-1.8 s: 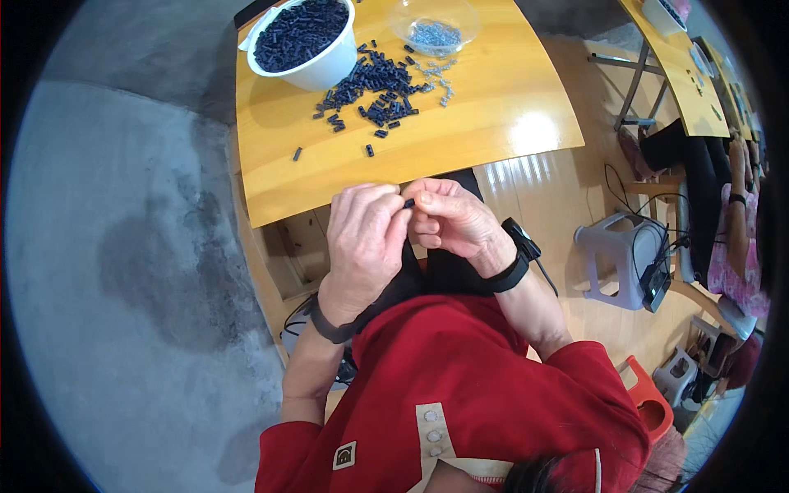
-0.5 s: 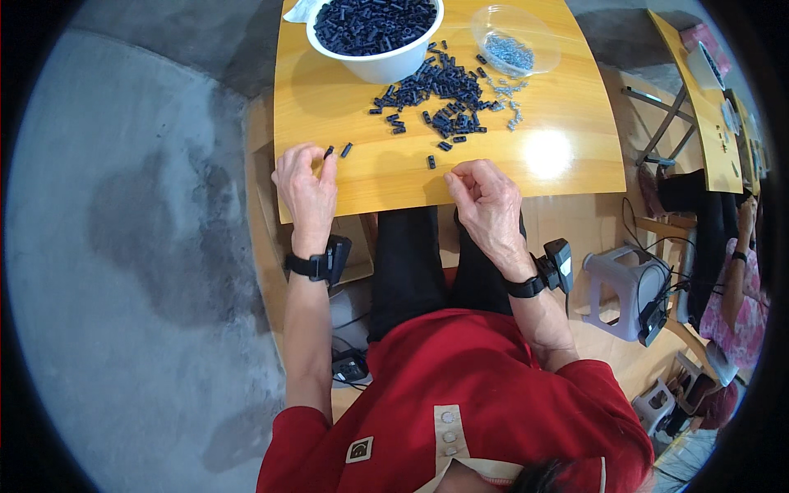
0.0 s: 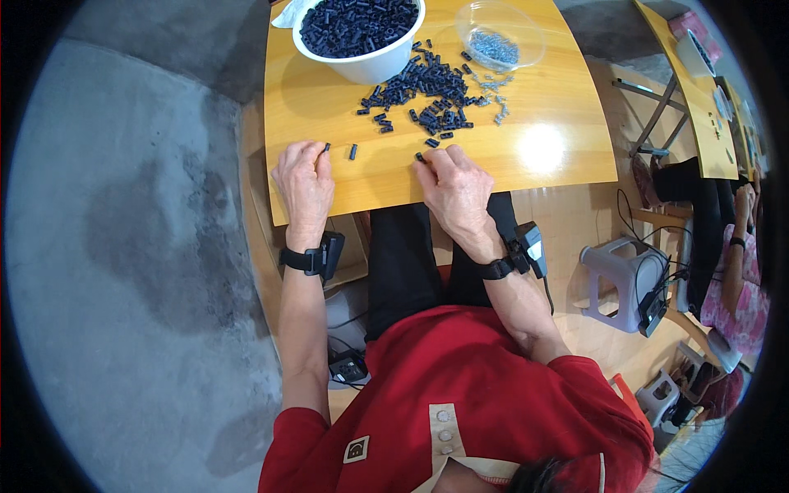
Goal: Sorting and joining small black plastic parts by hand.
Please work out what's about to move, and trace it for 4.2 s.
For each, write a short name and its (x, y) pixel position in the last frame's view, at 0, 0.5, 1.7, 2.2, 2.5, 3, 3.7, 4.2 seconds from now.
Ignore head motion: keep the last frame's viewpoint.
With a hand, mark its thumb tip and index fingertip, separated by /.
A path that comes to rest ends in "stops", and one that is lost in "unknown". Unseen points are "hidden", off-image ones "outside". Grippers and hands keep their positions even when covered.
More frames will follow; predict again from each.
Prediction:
small black plastic tube: (420, 158) (447, 209) (454, 235) (454, 206) (445, 200) (440, 192) (460, 200) (463, 229)
tiny metal spring: hidden hidden hidden hidden hidden hidden (515, 157) (466, 225)
left hand: (324, 155)/(321, 146) (407, 213)/(405, 191) (442, 238)/(444, 224) (442, 217)/(442, 204) (436, 208)/(437, 198) (433, 204)/(432, 193) (449, 206)/(449, 194) (448, 230)/(449, 222)
right hand: (420, 165)/(432, 164) (455, 208)/(447, 202) (467, 237)/(457, 223) (463, 205)/(462, 203) (525, 121)/(526, 118) (506, 101)/(507, 97) (526, 157)/(510, 163) (476, 221)/(471, 222)

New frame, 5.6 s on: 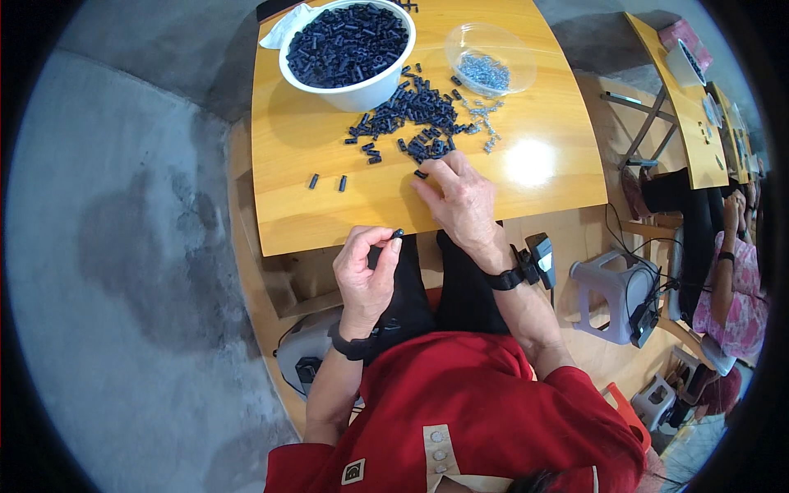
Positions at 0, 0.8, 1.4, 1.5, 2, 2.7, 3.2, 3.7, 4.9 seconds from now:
small black plastic tube: (396, 234) (365, 235) (383, 228) (381, 226) (377, 226) (416, 241) (434, 250) (437, 258) (454, 262)
small black plastic insert: hidden hidden hidden hidden hidden (432, 236) (446, 251) hidden (461, 259)
left hand: (393, 240)/(391, 233) (365, 241)/(360, 233) (382, 234)/(376, 227) (382, 232)/(376, 225) (377, 234)/(372, 225) (409, 246)/(405, 237) (424, 257)/(422, 248) (428, 260)/(426, 255) (441, 267)/(448, 263)
right hand: (425, 179)/(429, 171) (374, 164)/(360, 143) (430, 162)/(422, 146) (433, 162)/(430, 148) (403, 145)/(402, 139) (445, 238)/(435, 228) (462, 252)/(453, 245) (462, 260)/(457, 255) (476, 252)/(465, 257)

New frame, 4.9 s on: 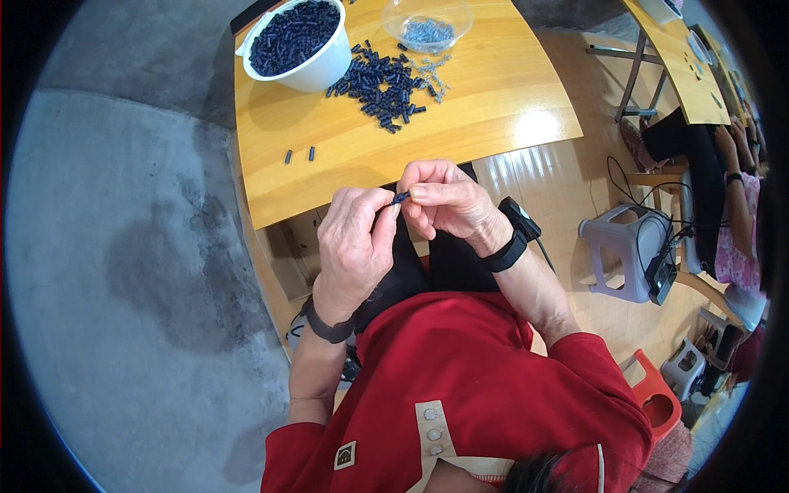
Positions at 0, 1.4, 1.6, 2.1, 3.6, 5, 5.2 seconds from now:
small black plastic tube: (399, 198) (302, 172) (298, 163) hidden hidden hidden hidden
left hand: (391, 207)/(391, 198) (303, 179)/(295, 176) (305, 170)/(294, 166) (274, 189)/(272, 181) (404, 198)/(404, 183) (396, 198)/(392, 188) (397, 202)/(393, 192)
right hand: (419, 185)/(411, 193) (396, 166)/(399, 172) (413, 158)/(416, 165) (430, 151)/(433, 158) (414, 190)/(413, 193) (421, 179)/(420, 188) (416, 191)/(419, 195)

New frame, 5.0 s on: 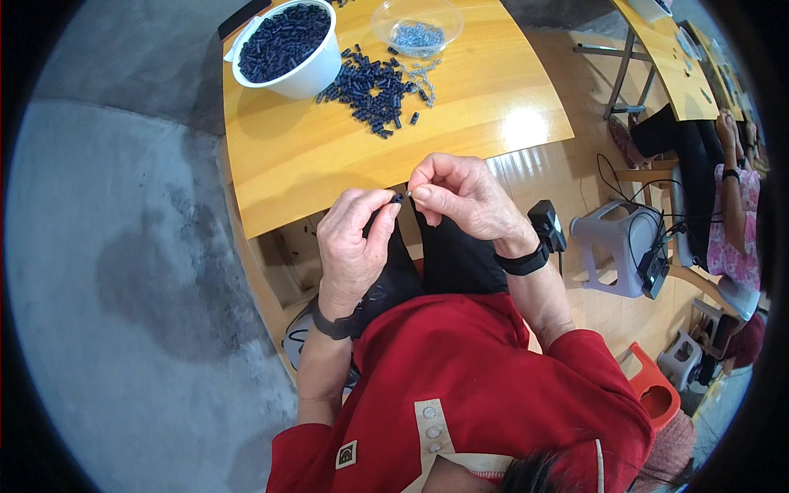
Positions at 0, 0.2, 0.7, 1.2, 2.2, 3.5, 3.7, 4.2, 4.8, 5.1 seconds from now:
small black plastic tube: (396, 198) (400, 203) (385, 205) (371, 206) (384, 201) (390, 215) (386, 214) (385, 217) (390, 214) (395, 217)
small black plastic insert: hidden hidden hidden hidden (407, 194) (398, 208) (396, 206) (396, 208) (396, 209) hidden
left hand: (392, 205)/(388, 195) (393, 209)/(390, 199) (397, 228)/(395, 222) (371, 211)/(368, 204) (380, 206)/(376, 198) (383, 219)/(380, 216) (380, 217)/(380, 214) (381, 222)/(374, 218) (388, 221)/(385, 211) (388, 224)/(389, 216)
right hand: (417, 186)/(416, 194) (412, 198)/(415, 201) (403, 220)/(413, 222) (399, 142)/(399, 136) (420, 180)/(411, 186) (408, 184)/(396, 210) (409, 175)/(389, 207) (390, 201)/(395, 209) (411, 172)/(392, 208) (405, 191)/(381, 218)

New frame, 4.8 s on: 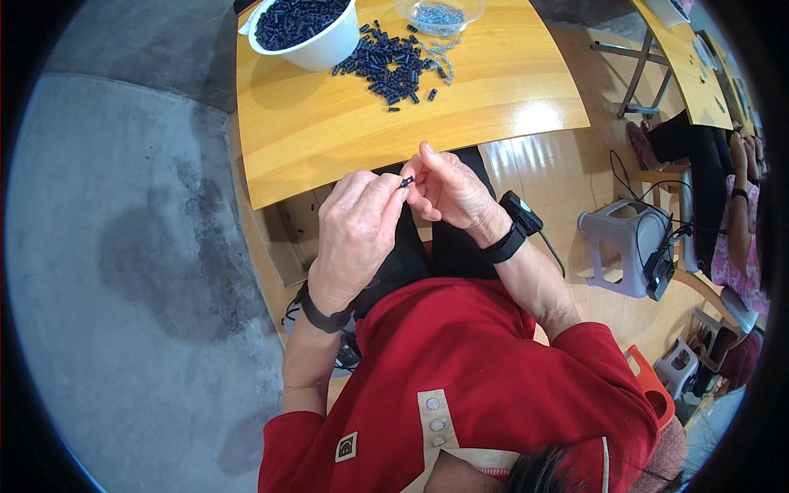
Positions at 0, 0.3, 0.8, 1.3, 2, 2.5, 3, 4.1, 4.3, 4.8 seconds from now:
small black plastic tube: (432, 94) (432, 94) (432, 94) (432, 94) (432, 94) (432, 101) (428, 170) (392, 162) stops
left hand: (402, 190)/(399, 179) (402, 194)/(403, 185) (402, 204)/(400, 198) (388, 212)/(381, 206) (270, 231)/(260, 224) (398, 157)/(395, 146) (415, 181)/(416, 162) (393, 172)/(388, 164) (396, 175)/(389, 167) (401, 174)/(393, 166)
right hand: (426, 144)/(406, 180) (420, 161)/(394, 188) (407, 187)/(404, 207) (381, 195)/(390, 215) (430, 115)/(434, 112) (442, 109)/(440, 99) (441, 175)/(431, 159) (426, 137)/(428, 133) (459, 102)/(461, 98) (448, 93)/(447, 88)

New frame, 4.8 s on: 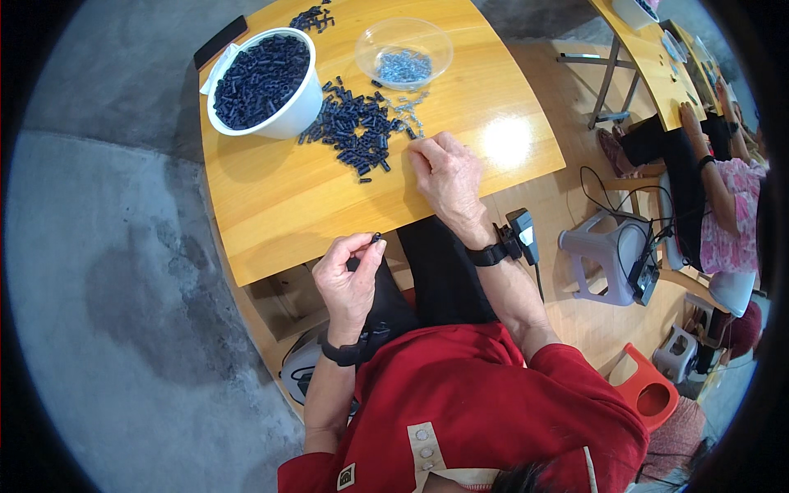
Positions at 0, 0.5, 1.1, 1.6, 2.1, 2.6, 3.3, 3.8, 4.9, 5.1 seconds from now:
small black plastic tube: (375, 238) (378, 236) (373, 241) (377, 238) (376, 241) (378, 238) (377, 234) (384, 264) (379, 283) (380, 285)
tiny metal spring: hidden hidden hidden hidden hidden hidden hidden (416, 228) (389, 267) hidden
left hand: (379, 245)/(371, 238) (381, 246)/(373, 238) (377, 246)/(369, 239) (380, 246)/(372, 239) (379, 247)/(370, 239) (380, 246)/(373, 238) (378, 244)/(370, 237) (384, 261)/(377, 253) (378, 273)/(372, 269) (375, 275)/(373, 272)
right hand: (420, 150)/(419, 146) (415, 133)/(415, 126) (448, 131)/(449, 123) (432, 126)/(433, 124) (436, 116)/(438, 114) (446, 110)/(444, 104) (433, 98)/(439, 96) (427, 221)/(411, 212) (394, 265)/(391, 261) (391, 270)/(395, 264)

